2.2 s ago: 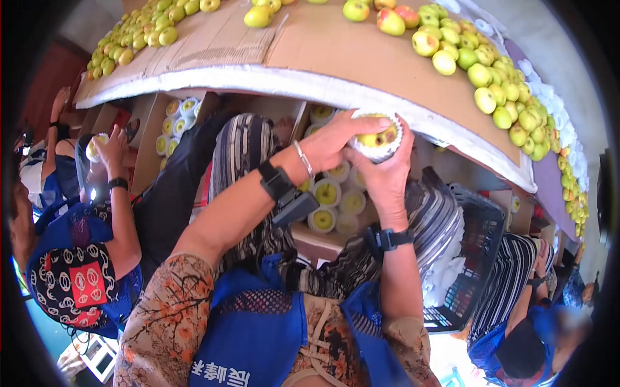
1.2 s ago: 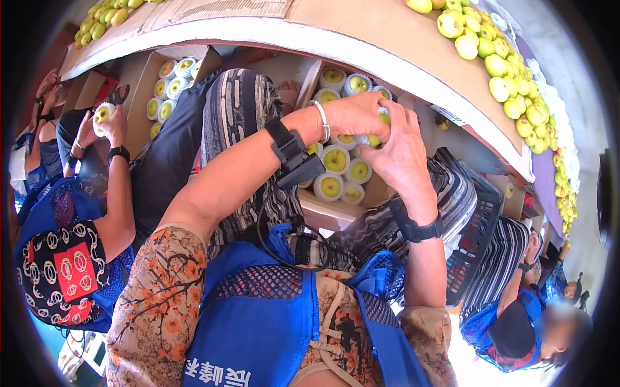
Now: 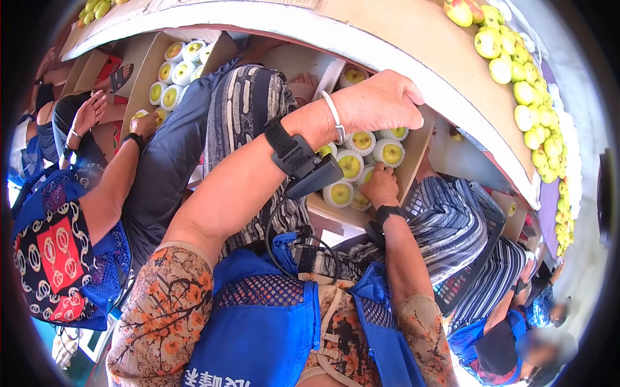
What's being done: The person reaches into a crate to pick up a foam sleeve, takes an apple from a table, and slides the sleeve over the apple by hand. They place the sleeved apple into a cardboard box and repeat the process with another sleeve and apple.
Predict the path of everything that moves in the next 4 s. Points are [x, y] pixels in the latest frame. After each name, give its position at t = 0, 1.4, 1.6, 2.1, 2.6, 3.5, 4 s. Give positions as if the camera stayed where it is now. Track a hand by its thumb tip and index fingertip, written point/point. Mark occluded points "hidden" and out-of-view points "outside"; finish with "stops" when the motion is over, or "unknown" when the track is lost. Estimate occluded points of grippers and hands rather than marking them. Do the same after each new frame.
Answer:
left hand: [424, 124]/[418, 106] [409, 114]/[417, 103] [414, 119]/[416, 104] [427, 124]/[426, 111] [437, 119]/[437, 107] [442, 152]/[434, 134] [440, 156]/[435, 140]
right hand: [364, 187]/[379, 168] [371, 181]/[384, 168] [372, 173]/[390, 160] [436, 146]/[437, 140] [496, 201]/[494, 205] [417, 258]/[415, 262] [415, 256]/[414, 256]

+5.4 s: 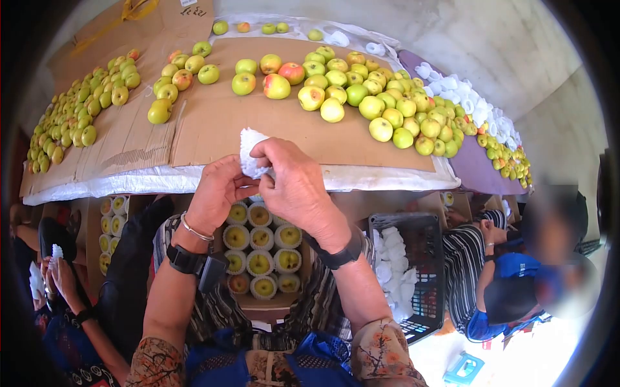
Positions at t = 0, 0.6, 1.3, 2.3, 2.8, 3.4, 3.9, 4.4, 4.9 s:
white foam net sleeve: [254, 154] [260, 156] [251, 168] [270, 155] [258, 183] [263, 178] [258, 159] [254, 183] [236, 188]
left hand: [240, 158]/[254, 159] [246, 165]/[248, 162] [233, 153]/[239, 158] [229, 147]/[238, 154] [249, 171]/[252, 155] [247, 169]/[245, 159] [242, 170]/[258, 162] [252, 173]/[257, 162] [249, 171]/[250, 165]
right hand: [268, 174]/[261, 156] [265, 165]/[274, 158] [268, 176]/[271, 174] [299, 161]/[300, 158] [273, 184]/[272, 165] [286, 176]/[286, 159] [280, 171]/[286, 165] [271, 179]/[272, 170] [251, 196]/[264, 171]

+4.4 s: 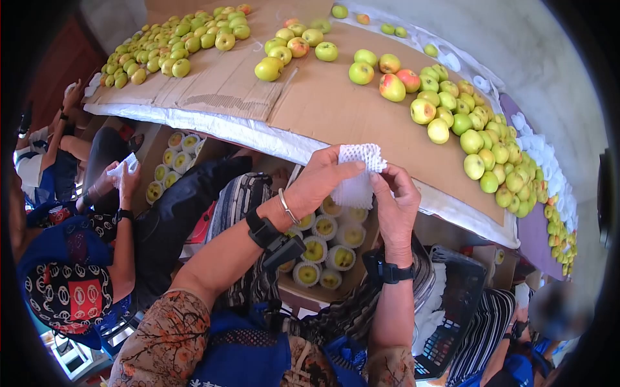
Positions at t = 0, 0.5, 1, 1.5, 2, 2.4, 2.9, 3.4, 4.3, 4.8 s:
white foam net sleeve: [357, 174] [341, 172] [338, 181] [326, 184] [328, 189] [330, 194] [332, 201] [337, 210] [327, 220] [328, 226]
left hand: [363, 164]/[367, 155] [364, 161]/[362, 155] [353, 148]/[355, 156] [330, 132]/[345, 147] [357, 177]/[362, 198] [330, 153]/[343, 173] [333, 138]/[351, 163] [345, 148]/[360, 172] [349, 170]/[352, 193] [349, 175]/[349, 198]
right hand: [375, 176]/[378, 168] [352, 186]/[370, 166] [319, 205]/[318, 203] [313, 203]/[318, 200] [303, 201]/[307, 185] [297, 205]/[302, 185] [319, 202]/[346, 161] [326, 203]/[341, 184] [315, 227]/[321, 208] [323, 235]/[321, 218]

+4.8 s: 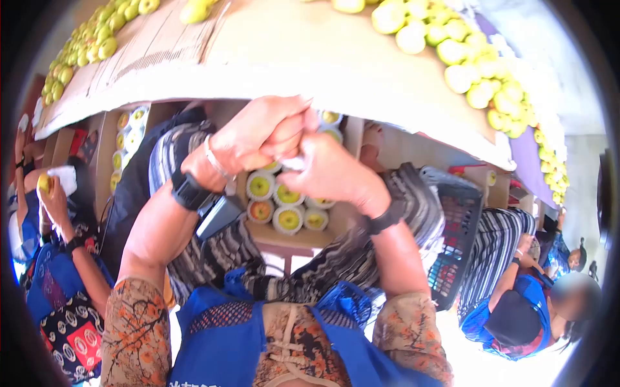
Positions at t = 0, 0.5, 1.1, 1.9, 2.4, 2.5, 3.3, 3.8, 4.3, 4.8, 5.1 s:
white foam net sleeve: [291, 163] [294, 154] [309, 143] [307, 116] [296, 94] [297, 91] [293, 73] [290, 67] [294, 71] [313, 77] [331, 88]
yellow apple with red blush: [497, 116] [497, 116] [490, 140] [488, 128] [373, 114] [361, 123] [353, 112] [351, 102] [339, 120] [355, 113] [362, 115]
left hand: [305, 93]/[310, 122] [307, 83]/[312, 112] [305, 59]/[314, 79] [292, 67]/[322, 62] [289, 68]/[295, 50] [294, 69]/[298, 50] [303, 76]/[305, 75] [321, 83]/[322, 84] [311, 70]/[317, 73] [301, 76]/[277, 41] [320, 86]/[319, 77]
right hand: [288, 176]/[282, 155] [286, 171]/[286, 142] [480, 139]/[504, 139] [481, 129]/[495, 118] [402, 103]/[363, 94] [385, 112]/[347, 104] [350, 116]/[357, 95] [342, 114]/[363, 90] [356, 128]/[338, 99] [379, 126]/[355, 89] [392, 127]/[361, 89]

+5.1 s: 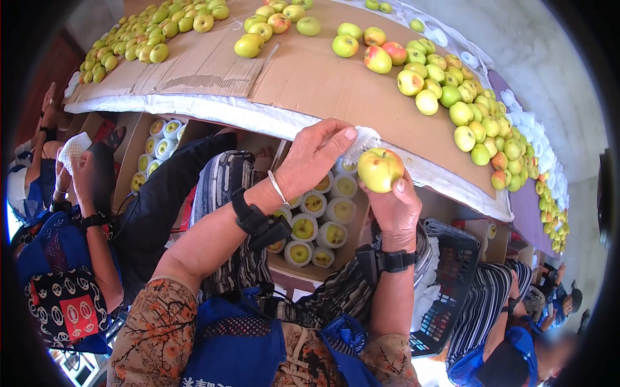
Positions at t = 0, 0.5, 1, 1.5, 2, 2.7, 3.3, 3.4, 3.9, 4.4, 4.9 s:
white foam net sleeve: [358, 145] [358, 141] [366, 138] [361, 135] [363, 139] [367, 143] [364, 140] [365, 142] [363, 142] [372, 158] [375, 157]
yellow apple with red blush: [380, 169] [376, 171] [371, 172] [373, 163] [369, 163] [379, 159] [363, 145] [364, 145] [363, 144] [371, 160] [374, 160]
left hand: [350, 142]/[349, 134] [344, 143]/[353, 126] [355, 144]/[362, 136] [351, 147]/[362, 140] [355, 150]/[360, 142] [360, 162]/[351, 148] [365, 150]/[354, 136] [366, 147]/[355, 135] [364, 149]/[351, 132] [353, 137]/[355, 137] [357, 133]/[347, 146]
right hand: [401, 181]/[381, 148] [393, 183]/[377, 151] [387, 182]/[375, 147] [380, 162]/[383, 151] [358, 173]/[395, 146] [363, 168]/[420, 140] [378, 167]/[417, 138] [386, 168]/[408, 147] [378, 167]/[383, 164] [372, 168]/[379, 149] [372, 165]/[384, 153]

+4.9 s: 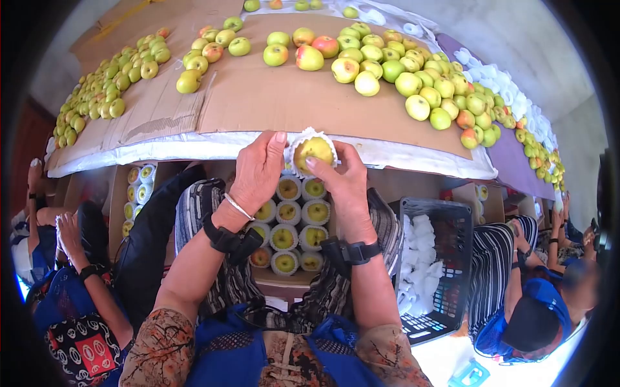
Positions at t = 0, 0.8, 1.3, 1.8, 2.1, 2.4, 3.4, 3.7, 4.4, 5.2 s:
white foam net sleeve: [313, 153] [310, 143] [298, 222] [286, 224] [288, 223] [285, 219] [279, 206] [285, 216] [270, 224] [284, 230]
yellow apple with red blush: [313, 156] [307, 160] [297, 237] [284, 235] [288, 234] [286, 229] [270, 217] [273, 223] [256, 226] [272, 227]
left hand: [284, 136]/[285, 150] [284, 135]/[311, 138] [285, 214]/[303, 214] [277, 217]/[294, 216] [280, 217]/[297, 218] [278, 213]/[295, 215] [252, 200]/[273, 200] [252, 200]/[282, 202] [238, 197]/[261, 202] [259, 208]/[272, 207]
right hand: [310, 162]/[325, 147] [306, 176]/[332, 146] [301, 249]/[321, 229] [286, 247]/[305, 232] [289, 245]/[306, 232] [287, 241]/[304, 228] [267, 242]/[281, 240] [265, 244]/[281, 224] [294, 244]/[304, 224] [290, 233]/[298, 230]

